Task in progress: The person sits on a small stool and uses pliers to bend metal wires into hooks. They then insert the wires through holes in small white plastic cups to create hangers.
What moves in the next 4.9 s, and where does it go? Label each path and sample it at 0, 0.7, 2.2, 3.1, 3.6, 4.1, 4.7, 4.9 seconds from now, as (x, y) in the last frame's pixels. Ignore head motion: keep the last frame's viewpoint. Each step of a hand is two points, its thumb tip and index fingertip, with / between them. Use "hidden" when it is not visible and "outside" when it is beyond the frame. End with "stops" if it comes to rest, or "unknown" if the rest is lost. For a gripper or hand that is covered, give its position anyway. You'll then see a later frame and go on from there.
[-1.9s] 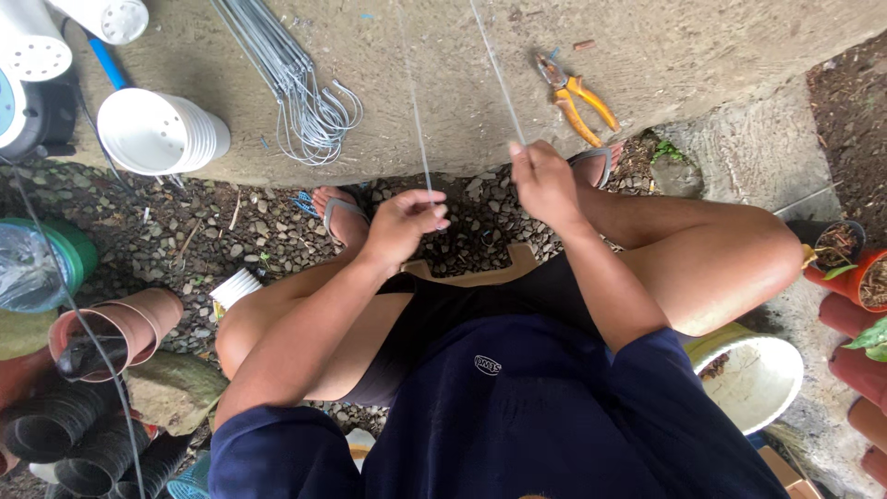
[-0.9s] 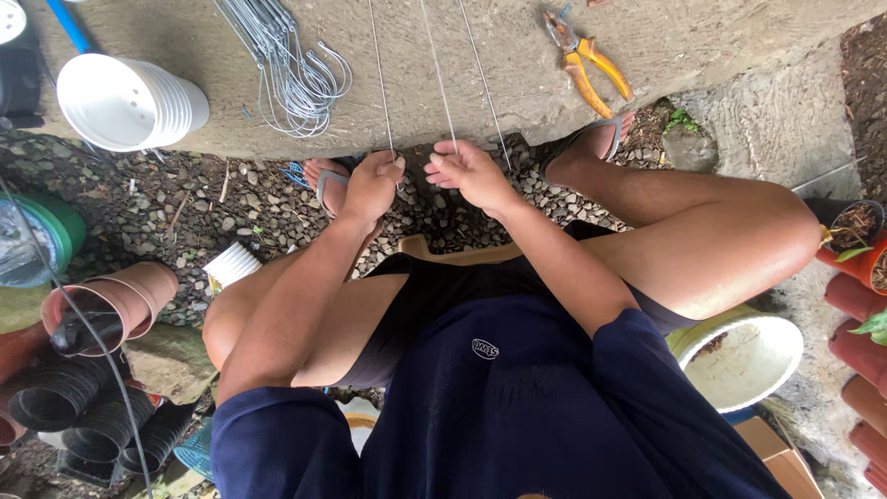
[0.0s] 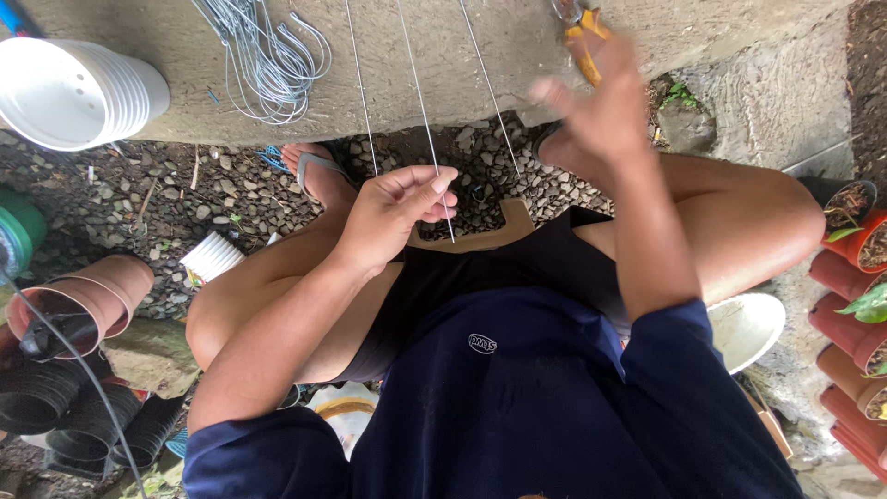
three-strand metal wire hanger: (423, 111) (429, 117) (438, 133) (438, 130) stops
yellow-handled pliers: (583, 30) (617, 38) (532, 215) stops
left hand: (440, 181)/(452, 174) (449, 201)/(458, 184) (457, 204)/(467, 190) stops
right hand: (536, 97)/(570, 47) (599, 69)/(637, 41) (547, 256)/(531, 240) (547, 251)/(562, 229) (543, 254)/(559, 234) (544, 255)/(565, 233) (544, 247)/(544, 226) (534, 243)/(545, 211)

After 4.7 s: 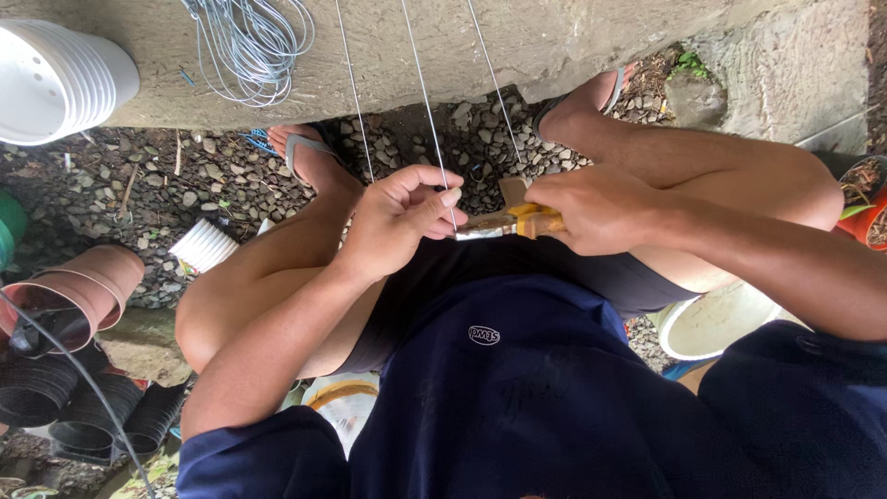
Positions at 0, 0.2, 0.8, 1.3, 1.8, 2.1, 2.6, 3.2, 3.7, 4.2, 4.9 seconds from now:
three-strand metal wire hanger: (427, 108) (430, 108) (423, 103) (431, 103) (424, 101) (420, 97) (413, 80) (393, 62) (392, 17) outside (385, 36)
yellow-handled pliers: (527, 220) (527, 216) (533, 205) (533, 196) (531, 171) (589, 31) outside stops
left hand: (451, 193)/(459, 183) (450, 192)/(460, 182) (450, 190)/(460, 178) (449, 186)/(459, 178) (447, 186)/(456, 178) (450, 197)/(453, 178) (450, 203)/(450, 179) (453, 198)/(450, 175) (441, 191)/(443, 168) (376, 140)/(375, 119) (416, 152)/(433, 139)
right hand: (541, 234)/(540, 212) (531, 231)/(542, 197) (542, 187)/(550, 158) (539, 163)/(549, 147) (553, 148)/(545, 111) (576, 60)/(606, 35) (555, 37)/(603, 10) (396, 137)/(374, 142) (430, 111)/(427, 152) (448, 72)/(457, 99) (428, 124)/(430, 102)

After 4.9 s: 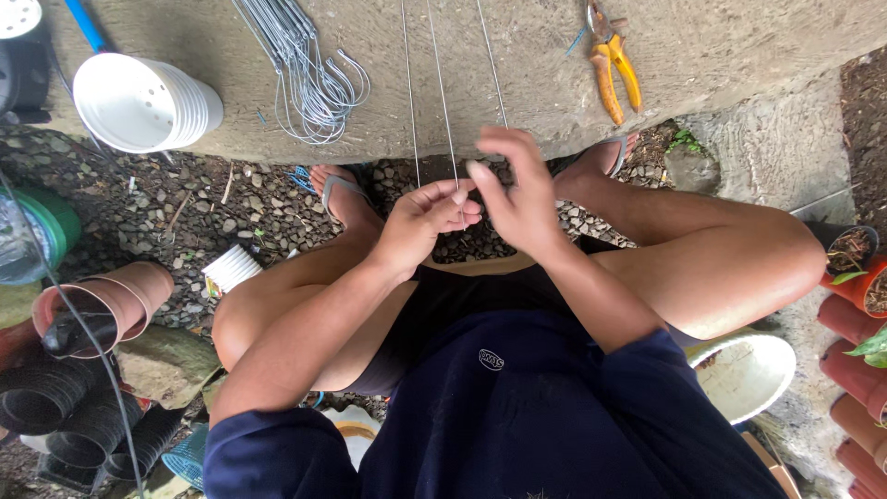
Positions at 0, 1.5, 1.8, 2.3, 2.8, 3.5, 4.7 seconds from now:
three-strand metal wire hanger: (445, 100) (460, 135) (458, 138) (461, 145) (465, 153) stops
yellow-handled pliers: (608, 54) (621, 66) (637, 68) (588, 163) (549, 246) stops
left hand: (460, 192)/(474, 184) (474, 226)/(487, 212) (473, 227)/(484, 212) (473, 228)/(484, 219) (475, 227)/(486, 218) stops
right hand: (478, 168)/(480, 151) (615, 93)/(645, 62) (631, 69)/(641, 68) (585, 195)/(587, 183) (564, 281)/(555, 263) (560, 283)/(542, 260) (566, 275)/(566, 260)

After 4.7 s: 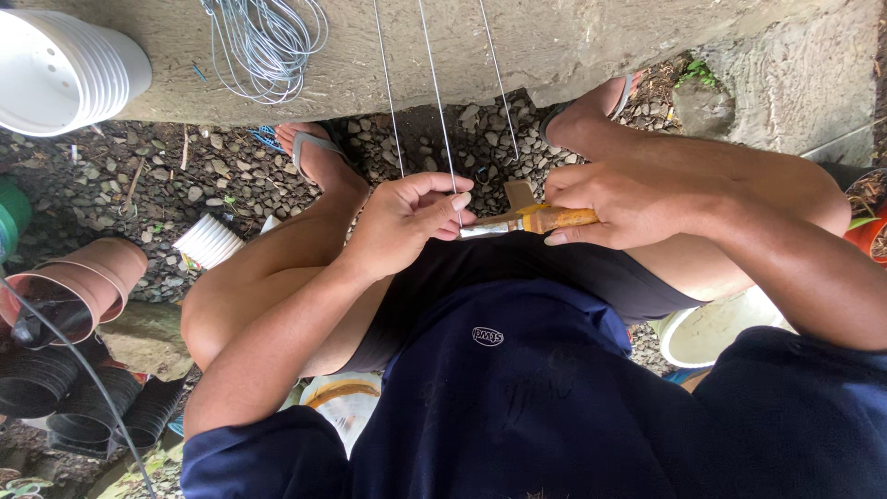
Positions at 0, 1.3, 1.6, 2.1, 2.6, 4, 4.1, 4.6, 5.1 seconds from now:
three-strand metal wire hanger: (439, 108) (435, 104) (433, 107) (431, 108) (433, 109) (436, 109) (436, 109) (436, 109) (421, 81)
yellow-handled pliers: (535, 219) (540, 212) (539, 206) (532, 195) (546, 215) (525, 214) (525, 214) (525, 210) (571, 66)
left hand: (458, 198)/(469, 187) (463, 198)/(477, 189) (462, 196)/(475, 189) (460, 192)/(472, 190) (455, 195)/(466, 185) (459, 200)/(464, 204) (460, 199)/(464, 203) (461, 196)/(464, 200) (446, 178)/(454, 181)
right hand: (555, 243)/(555, 225) (554, 211)/(564, 173) (566, 181)/(571, 159) (562, 180)/(571, 178) (554, 245)/(538, 232) (539, 237)/(557, 237) (539, 235)/(555, 234) (541, 228)/(553, 228) (572, 97)/(581, 97)

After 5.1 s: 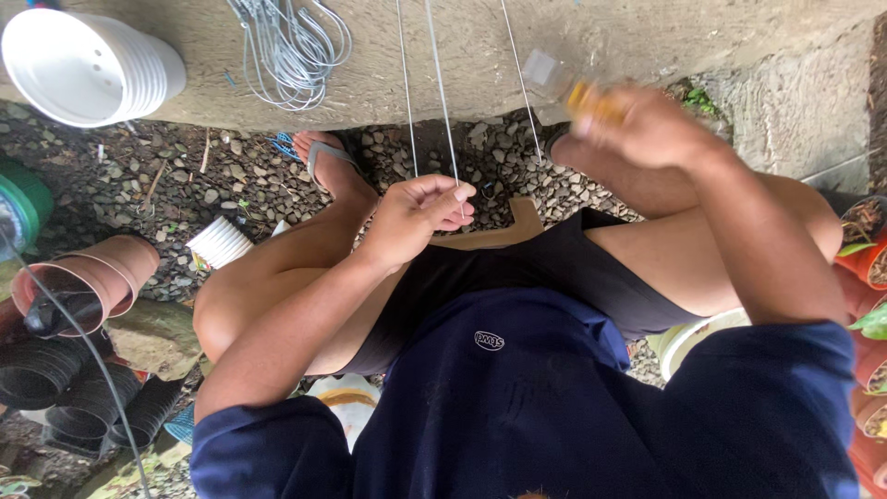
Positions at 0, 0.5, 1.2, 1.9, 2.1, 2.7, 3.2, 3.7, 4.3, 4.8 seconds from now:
three-strand metal wire hanger: (443, 104) (454, 91) (449, 78) (432, 29) (435, 30) (443, 56) (449, 92) (487, 79) (466, 107) (457, 120)
yellow-handled pliers: (582, 97) outside (621, 48) stops
small white plastic cup: (64, 68) (64, 68) (64, 68) (84, 55) (88, 50) (101, 75) (454, 222) (484, 230) (449, 237) (470, 240)
left hand: (461, 193)/(469, 196) (466, 183)/(485, 183) (473, 172)/(482, 173) (46, 67)/(28, 74) (44, 65)/(33, 68) (29, 84)/(34, 86) (427, 196)/(428, 188) (434, 249)/(452, 202) (447, 234)/(454, 209) (453, 238)/(457, 219)
right hand: (582, 126)/(590, 127) outside (473, 197)/(480, 191) (466, 179)/(474, 177) (468, 178)/(476, 175) (469, 182)/(476, 179) (467, 182)/(479, 186) (507, 156)/(505, 162) (481, 204)/(485, 200) (473, 218)/(480, 215)

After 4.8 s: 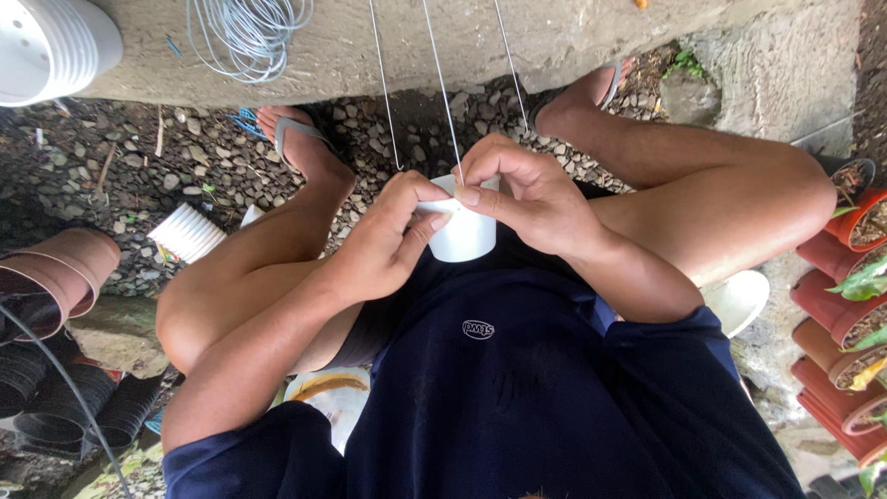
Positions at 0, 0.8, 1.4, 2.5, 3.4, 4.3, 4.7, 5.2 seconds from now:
three-strand metal wire hanger: (442, 89) (435, 96) (437, 99) (441, 102) (435, 102) (428, 104) (431, 110) (437, 112)
small white plastic cup: (462, 222) (460, 226) (458, 228) (450, 221) (453, 225) (453, 251) (448, 251) (448, 256)
left hand: (443, 221)/(447, 200) (445, 212)/(448, 199) (447, 211)/(450, 200) (449, 220)/(452, 212) (453, 222)/(451, 208) (447, 235)/(443, 228) (446, 238)/(440, 233) (449, 239)/(449, 239)
right hand: (464, 199)/(471, 196) (456, 196)/(461, 185) (460, 198)/(462, 186) (465, 209)/(467, 195) (463, 218)/(465, 201) (452, 223)/(440, 204) (455, 235)/(457, 216) (458, 241)/(461, 222)

